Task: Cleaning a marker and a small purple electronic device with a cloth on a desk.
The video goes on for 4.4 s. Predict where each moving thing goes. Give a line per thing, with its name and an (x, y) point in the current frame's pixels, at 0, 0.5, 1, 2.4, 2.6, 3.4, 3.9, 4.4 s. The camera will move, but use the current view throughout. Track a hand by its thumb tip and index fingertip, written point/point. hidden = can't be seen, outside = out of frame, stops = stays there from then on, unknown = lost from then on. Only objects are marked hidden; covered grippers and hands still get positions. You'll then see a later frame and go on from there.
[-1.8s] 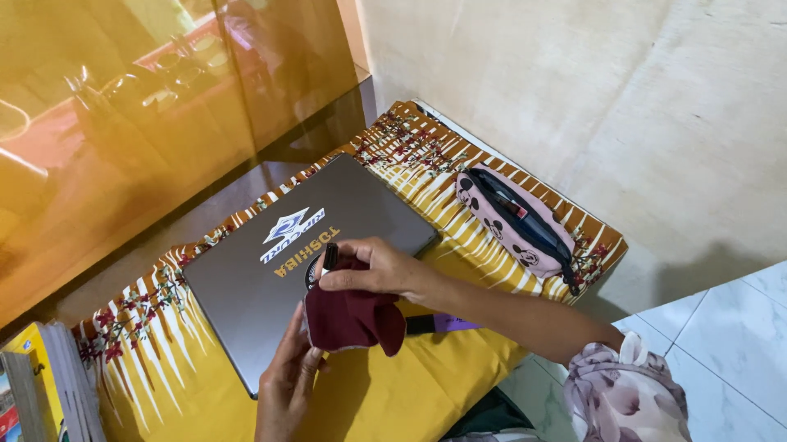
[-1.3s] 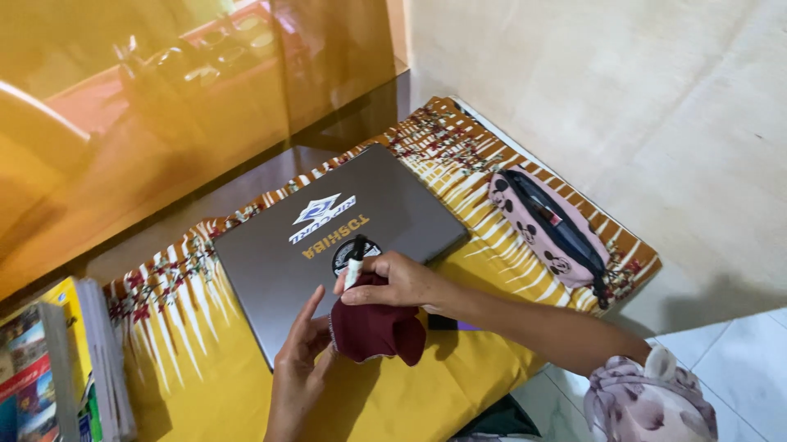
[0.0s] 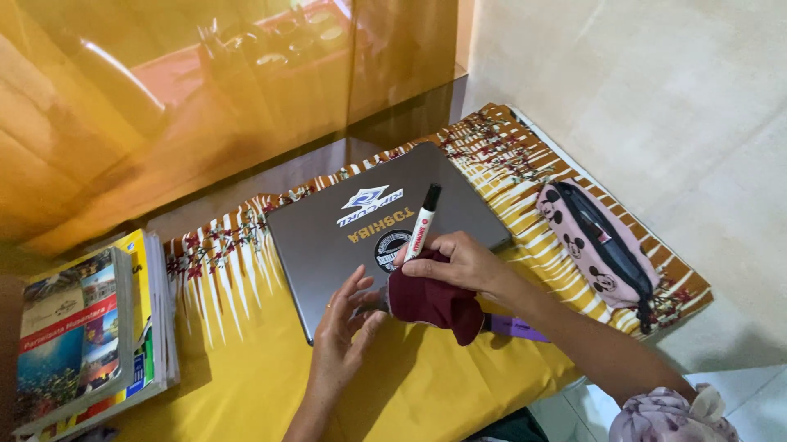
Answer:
maroon cloth: (433, 302) (449, 326) (454, 323) (436, 345) (438, 352) (426, 354) stops
white marker with black cap: (421, 228) (455, 256) (568, 208) hidden hidden hidden hidden hidden
purple highlighter with black cap: (513, 328) (513, 328) (513, 328) (503, 316) (496, 314) (470, 285) (396, 289) (374, 290)
left hand: (379, 317)/(359, 270) (425, 320)/(397, 259) (432, 320)/(440, 283) (410, 335)/(421, 317) (418, 341)/(424, 325) (410, 325)/(392, 281) (397, 326)/(371, 273) (384, 317)/(361, 270)
right hand: (409, 268)/(400, 263) (433, 281)/(423, 288) (558, 218)/(542, 226) (512, 331)/(504, 289) (504, 338)/(484, 300) (461, 299)/(450, 269) (398, 285)/(387, 275) (392, 280)/(377, 270)

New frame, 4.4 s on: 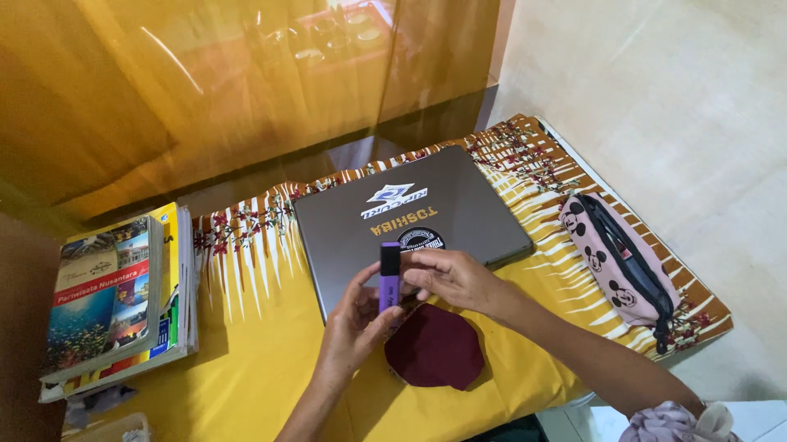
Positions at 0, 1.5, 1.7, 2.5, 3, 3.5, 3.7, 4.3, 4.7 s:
maroon cloth: (435, 349) (382, 287) (384, 283) (397, 275) (376, 276) (394, 271) (397, 272) (392, 281) (390, 290)
purple highlighter with black cap: (389, 285) (384, 297) (379, 301) (376, 303) (357, 303) (365, 293) stops
left hand: (398, 311)/(379, 264) (382, 304)/(376, 273) (384, 306)/(383, 278) (387, 305)/(390, 280) (368, 294)/(382, 285) (370, 303)/(369, 270) (373, 304)/(371, 273) (375, 303)/(356, 257) (378, 307)/(356, 256)
right hand: (409, 275)/(394, 265) (402, 289)/(379, 274) (407, 284)/(384, 268) (419, 291)/(389, 263) (402, 292)/(373, 272) (414, 275)/(387, 252) (413, 269)/(393, 252) (408, 282)/(385, 263) (404, 285)/(380, 272)

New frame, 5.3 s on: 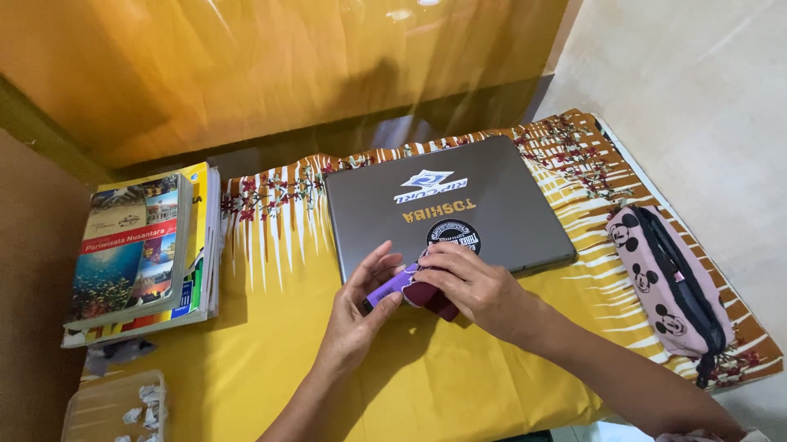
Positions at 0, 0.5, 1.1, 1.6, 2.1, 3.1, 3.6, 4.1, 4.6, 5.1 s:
maroon cloth: (429, 295) (434, 291) (438, 294) (439, 287) (447, 287) (446, 298) (442, 304) (441, 304) (443, 306) (436, 301)
left hand: (401, 296)/(388, 247) (404, 299)/(391, 247) (403, 297)/(396, 255) (385, 281)/(388, 258) (393, 288)/(392, 259) (386, 284)/(382, 260) (386, 285)/(384, 261) (387, 286)/(384, 261) (395, 291)/(394, 269) (396, 290)/(395, 271)
right hand: (444, 288)/(421, 273) (449, 280)/(431, 266) (444, 295)/(427, 265) (448, 285)/(429, 258) (453, 281)/(436, 263) (451, 284)/(436, 265) (451, 289)/(432, 269) (449, 289)/(431, 270) stops

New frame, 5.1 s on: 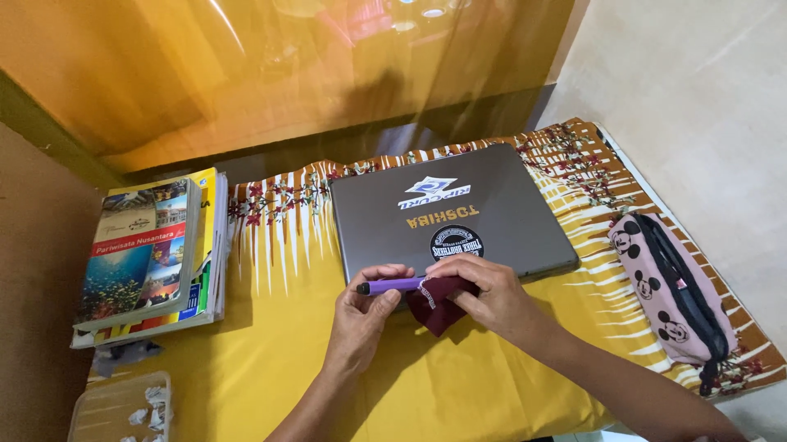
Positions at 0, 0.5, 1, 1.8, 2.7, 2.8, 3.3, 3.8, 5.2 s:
purple highlighter with black cap: (398, 285) (393, 274) (384, 281) (384, 278) (376, 274) (378, 274) (398, 279) (409, 286) (417, 323)
left hand: (398, 292)/(397, 273) (383, 281)/(382, 258) (380, 280)/(379, 258) (377, 280)/(374, 244) (365, 275)/(358, 243) (367, 276)/(362, 242) (394, 287)/(392, 253) (403, 293)/(410, 269) (424, 321)/(432, 286)
right hand: (453, 297)/(437, 276) (445, 305)/(430, 286) (440, 315)/(424, 297) (444, 298)/(431, 284) (455, 278)/(447, 263) (454, 279)/(446, 264) (445, 302)/(434, 287) (461, 288)/(446, 270) (456, 284)/(447, 264)

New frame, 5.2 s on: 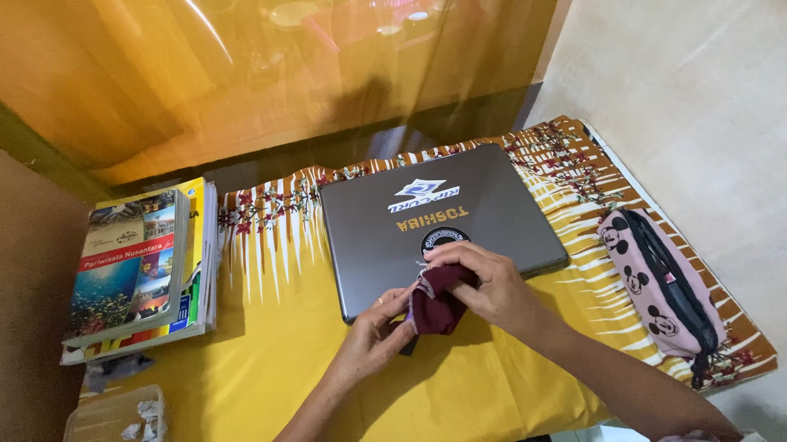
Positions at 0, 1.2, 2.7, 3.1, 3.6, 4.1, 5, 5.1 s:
maroon cloth: (437, 298) (434, 292) (438, 289) (438, 289) (440, 290) (439, 293) (453, 279) (454, 280)
purple highlighter with black cap: (409, 325) (404, 283) (408, 275) stops
left hand: (416, 324)/(423, 289) (388, 291)/(399, 279) (396, 297)/(391, 264) (387, 289)/(384, 262) (391, 296)/(389, 270) (389, 292)/(387, 268) stops
right hand: (446, 286)/(436, 266) (446, 285)/(436, 265) (446, 282)/(439, 263) (444, 281)/(438, 262) (446, 284)/(439, 265) (442, 285)/(437, 272) (463, 273)/(448, 251) (463, 267)/(448, 249)

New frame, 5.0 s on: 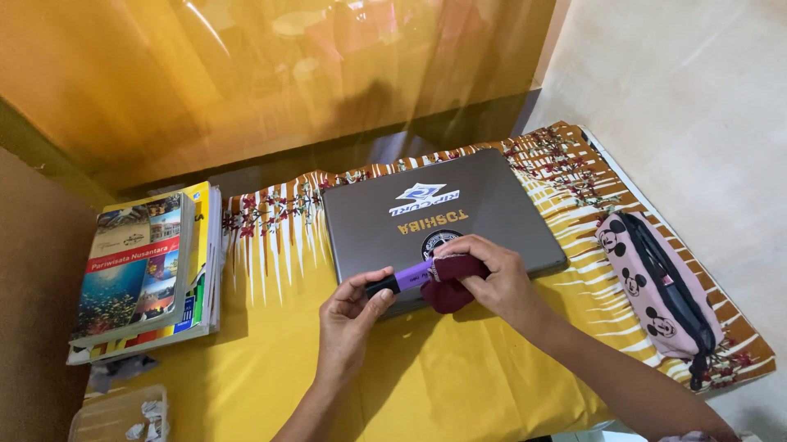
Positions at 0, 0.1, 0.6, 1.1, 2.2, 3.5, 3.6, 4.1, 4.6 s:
maroon cloth: (451, 281) (452, 282) (453, 274) (466, 258) (452, 276) (429, 283) (430, 284) (427, 287) (427, 298)
left hand: (387, 294)/(384, 274) (386, 291)/(388, 274) (382, 289)/(392, 274) (387, 296)/(388, 275) (394, 298)/(393, 274) (402, 300)/(396, 280) (400, 298)/(395, 278) (397, 294)/(393, 276) (406, 306)/(402, 287)
right hand: (461, 275)/(446, 253) (461, 270)/(446, 252) (462, 267)/(447, 249) (471, 245)/(465, 231) (459, 259)/(448, 244) (446, 298)/(413, 275) (447, 297)/(410, 273) (444, 292)/(411, 262) (444, 306)/(406, 270)

